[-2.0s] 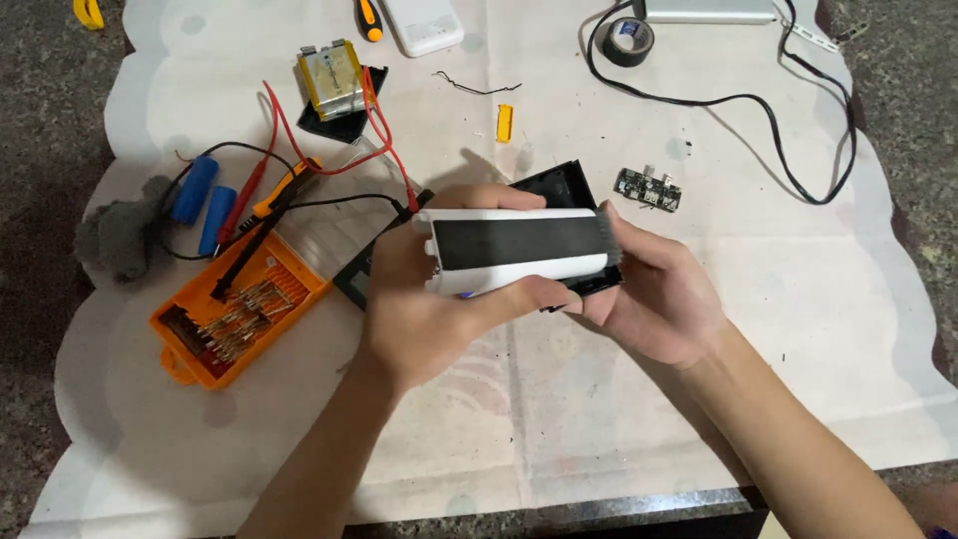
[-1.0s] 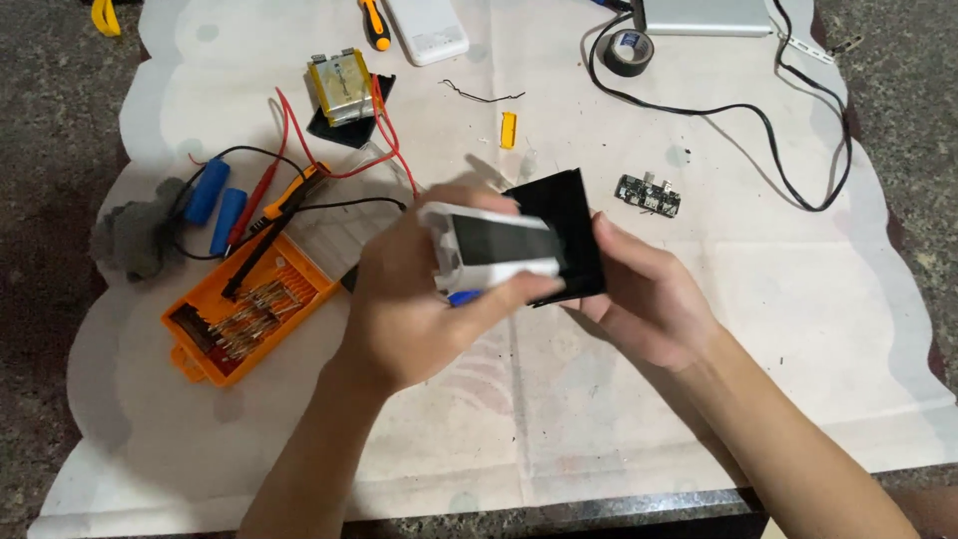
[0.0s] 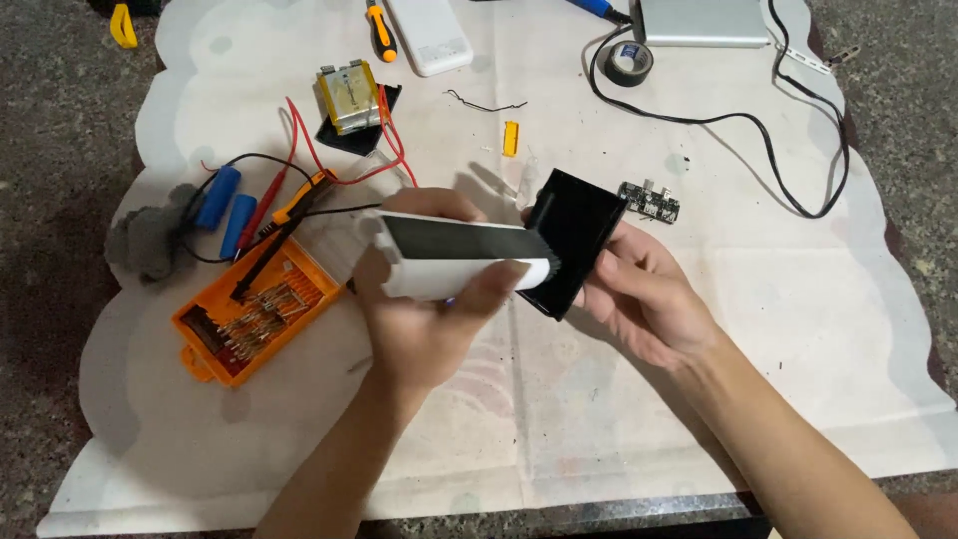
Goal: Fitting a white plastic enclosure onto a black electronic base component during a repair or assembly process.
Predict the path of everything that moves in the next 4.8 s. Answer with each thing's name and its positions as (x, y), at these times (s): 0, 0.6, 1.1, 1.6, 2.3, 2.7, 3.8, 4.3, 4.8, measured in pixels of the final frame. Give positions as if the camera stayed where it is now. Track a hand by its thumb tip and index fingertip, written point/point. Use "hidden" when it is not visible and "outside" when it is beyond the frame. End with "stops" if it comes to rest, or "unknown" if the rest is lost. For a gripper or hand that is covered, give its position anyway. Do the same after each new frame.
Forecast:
white cleaning brush with grey pad: (461, 256) (474, 238) (482, 243) (453, 222) (480, 232) (459, 226) (560, 318) stops
black plastic casing shell: (572, 243) (574, 240) (551, 259) (554, 249) (577, 229) (565, 240) (687, 149) (651, 184) (597, 214)
small clear spray bottle: (524, 183) (524, 183) (524, 183) (524, 183) (524, 183) (524, 183) (562, 192) (533, 224) (518, 262)
left hand: (514, 264)/(469, 218) (542, 236)/(509, 226) (546, 274)/(507, 228) (508, 227)/(472, 197) (557, 251)/(521, 217) (503, 238)/(469, 178) (567, 215)/(589, 197) (542, 240)/(565, 233) (561, 251)/(511, 253)
right hand: (595, 260)/(559, 219) (573, 284)/(561, 233) (572, 265)/(534, 271) (571, 272)/(543, 239) (581, 272)/(573, 238) (587, 265)/(561, 245) (711, 159)/(666, 134) (668, 215)/(627, 148) (610, 257)/(581, 169)

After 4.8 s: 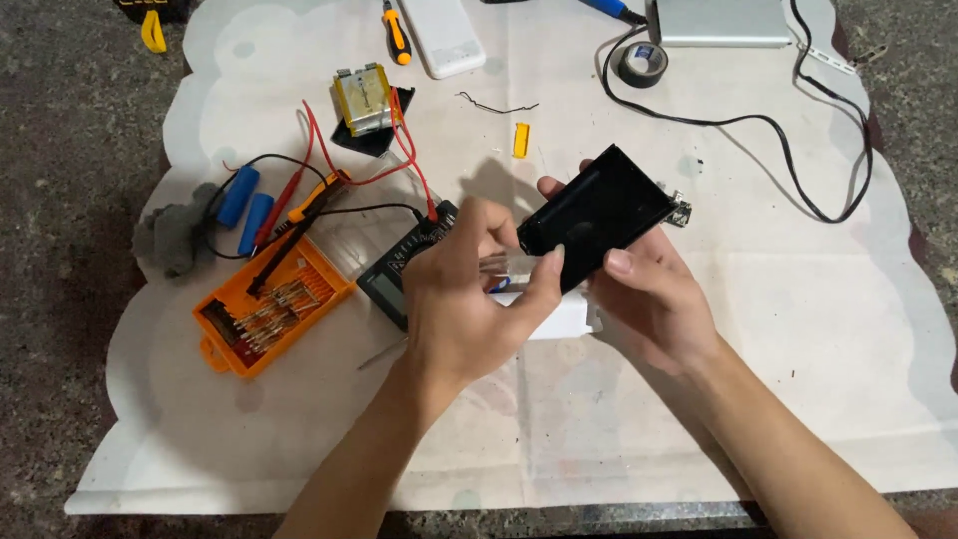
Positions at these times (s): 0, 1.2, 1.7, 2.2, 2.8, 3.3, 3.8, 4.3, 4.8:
white cleaning brush with grey pad: (557, 316) (557, 316) (538, 316) (538, 320) (387, 165) (471, 199) (474, 201) (481, 199) (468, 199)
black plastic casing shell: (596, 217) (616, 217) (606, 205) (598, 201) (614, 193) (605, 207) stops
small clear spray bottle: (506, 265) (490, 194) (491, 197) (491, 197) (491, 197) hidden hidden hidden hidden
left hand: (557, 254)/(506, 255) (504, 211)/(494, 194) (510, 354)/(520, 286) (515, 353)/(515, 306) (448, 222)/(410, 160) (521, 244)/(475, 175) (530, 243)/(489, 181) (547, 249)/(491, 178) (541, 245)/(486, 168)
right hand: (607, 261)/(582, 171) (647, 260)/(588, 169) (652, 217)/(580, 176) (637, 243)/(588, 179) (609, 266)/(592, 167) (584, 272)/(588, 183) (587, 273)/(580, 179) (581, 273)/(580, 208) (578, 281)/(582, 195)

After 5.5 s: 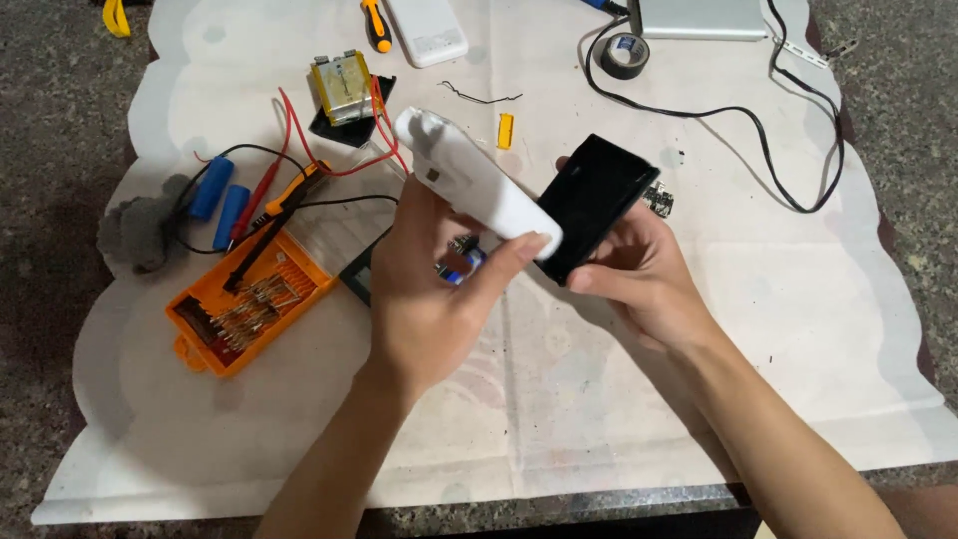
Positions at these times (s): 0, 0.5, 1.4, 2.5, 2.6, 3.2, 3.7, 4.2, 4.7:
white cleaning brush with grey pad: (476, 184) (481, 183) (471, 174) (483, 179) (484, 183) (482, 187) (446, 174) (450, 176) (468, 184)
left hand: (534, 243)/(484, 180) (518, 232)/(477, 165) (526, 227)/(473, 177) (535, 237)/(484, 168) (531, 236)/(494, 179) (541, 239)/(483, 180) (493, 213)/(445, 150) (481, 198)/(458, 160) (508, 218)/(469, 153)
right hand: (566, 279)/(567, 198) (565, 277)/(574, 219) (560, 278)/(574, 217) (567, 281)/(567, 194) (562, 278)/(564, 208) (571, 273)/(569, 196) (581, 258)/(576, 170) (574, 264)/(568, 173) (573, 261)/(575, 212)

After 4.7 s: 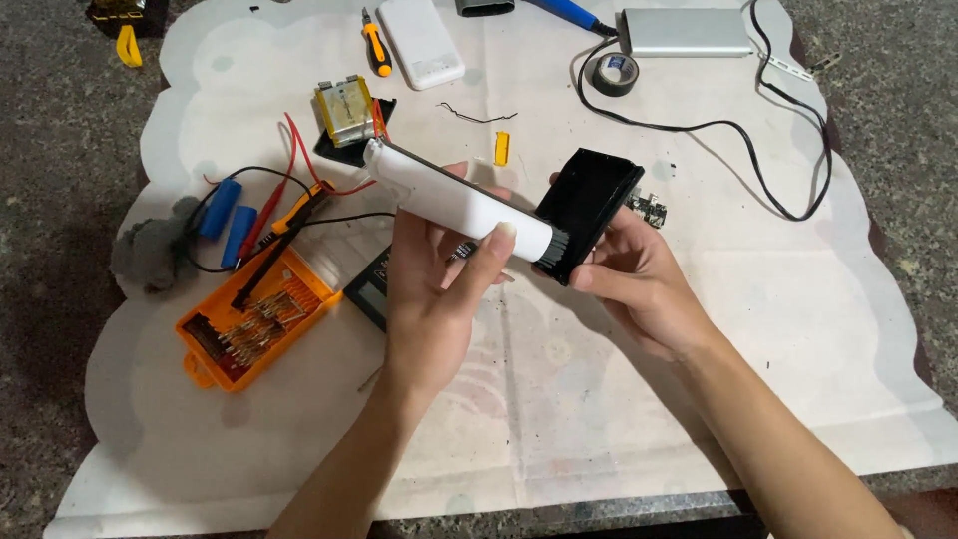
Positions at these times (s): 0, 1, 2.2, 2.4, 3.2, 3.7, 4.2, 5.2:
white cleaning brush with grey pad: (464, 205) (469, 200) (480, 207) (467, 199) (457, 200) (476, 199) (479, 205) (402, 200)
black plastic casing shell: (587, 214) (586, 218) (580, 217) (580, 218) (585, 214) (586, 212) (590, 214) (598, 236)
left hand: (502, 237)/(464, 175) (522, 247)/(475, 182) (524, 250)/(485, 179) (519, 245)/(474, 177) (503, 241)/(461, 171) (530, 246)/(485, 195) (522, 248)/(483, 190) (468, 249)/(411, 168)
right hand: (568, 276)/(569, 228) (567, 285)/(565, 228) (557, 277)/(554, 201) (564, 283)/(564, 225) (568, 278)/(565, 217) (569, 274)/(568, 219) (573, 279)/(571, 227) (586, 317)/(553, 185)

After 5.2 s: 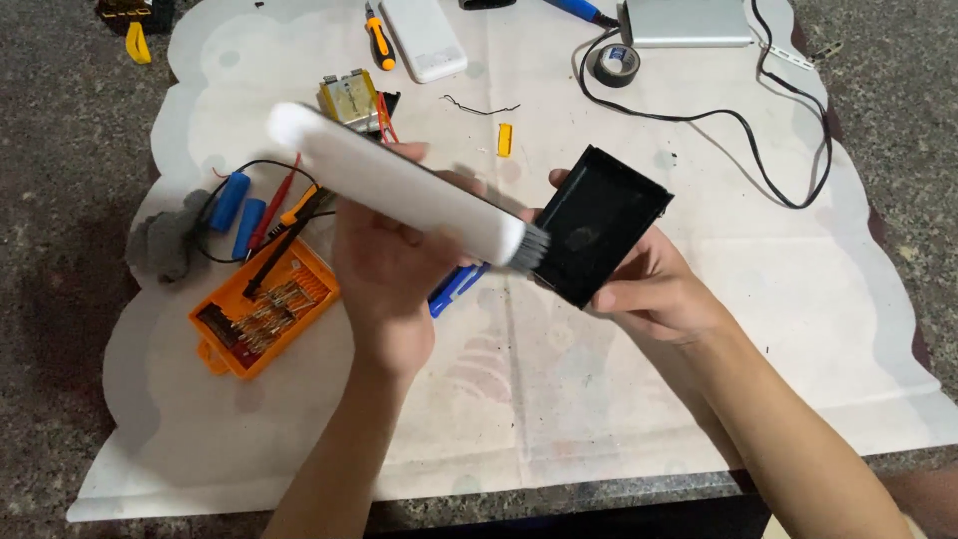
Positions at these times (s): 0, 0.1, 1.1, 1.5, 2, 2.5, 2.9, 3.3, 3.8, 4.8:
white cleaning brush with grey pad: (407, 190) (391, 186) (447, 202) (417, 198) (444, 206) (469, 215) (474, 214) (462, 199) (473, 203) (476, 205)
black plastic casing shell: (599, 225) (587, 232) (580, 233) (595, 216) (588, 219) (585, 215) (587, 219) (585, 209) (583, 200) (582, 202)
left hand: (472, 237)/(416, 160) (445, 225)/(394, 153) (495, 244)/(450, 174) (475, 225)/(408, 137) (494, 229)/(451, 175) (519, 247)/(473, 191) (531, 247)/(486, 190) (524, 230)/(471, 187) (520, 228)/(477, 182) (524, 235)/(485, 186)
right hand: (587, 303)/(554, 176) (583, 308)/(550, 190) (562, 304)/(543, 185) (571, 287)/(563, 161) (562, 286)/(551, 182) (560, 283)/(547, 200) (560, 286)/(550, 196) (564, 266)/(569, 234) (557, 272)/(557, 224) (561, 274)/(547, 203)

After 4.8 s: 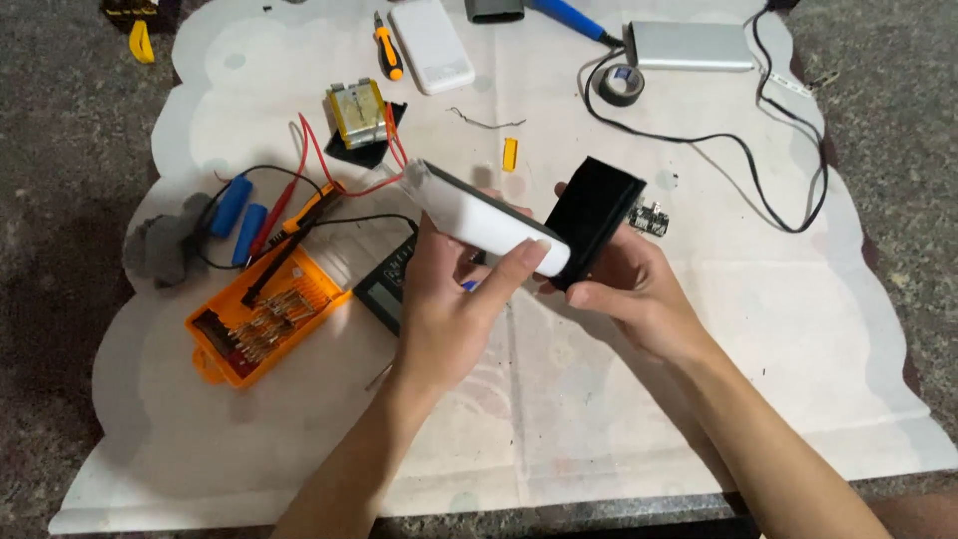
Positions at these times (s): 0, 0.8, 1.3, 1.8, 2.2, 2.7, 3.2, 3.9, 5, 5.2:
white cleaning brush with grey pad: (486, 220) (495, 221) (451, 201) (474, 207) (478, 208) (481, 209) (475, 205) stops
left hand: (534, 252)/(495, 201) (539, 249)/(517, 201) (494, 216)/(457, 174) (523, 234)/(474, 177) (523, 237)/(478, 175) (524, 237)/(480, 176) (517, 231)/(476, 180) (521, 235)/(477, 175) (519, 226)/(479, 163) (515, 228)/(476, 170)
right hand: (567, 291)/(554, 220) (573, 290)/(563, 209) (565, 295)/(568, 231) (564, 300)/(563, 222) (566, 291)/(553, 219) (566, 289)/(556, 212) (570, 284)/(557, 219) (567, 289)/(552, 221) (555, 308)/(544, 219) (559, 299)/(546, 206)

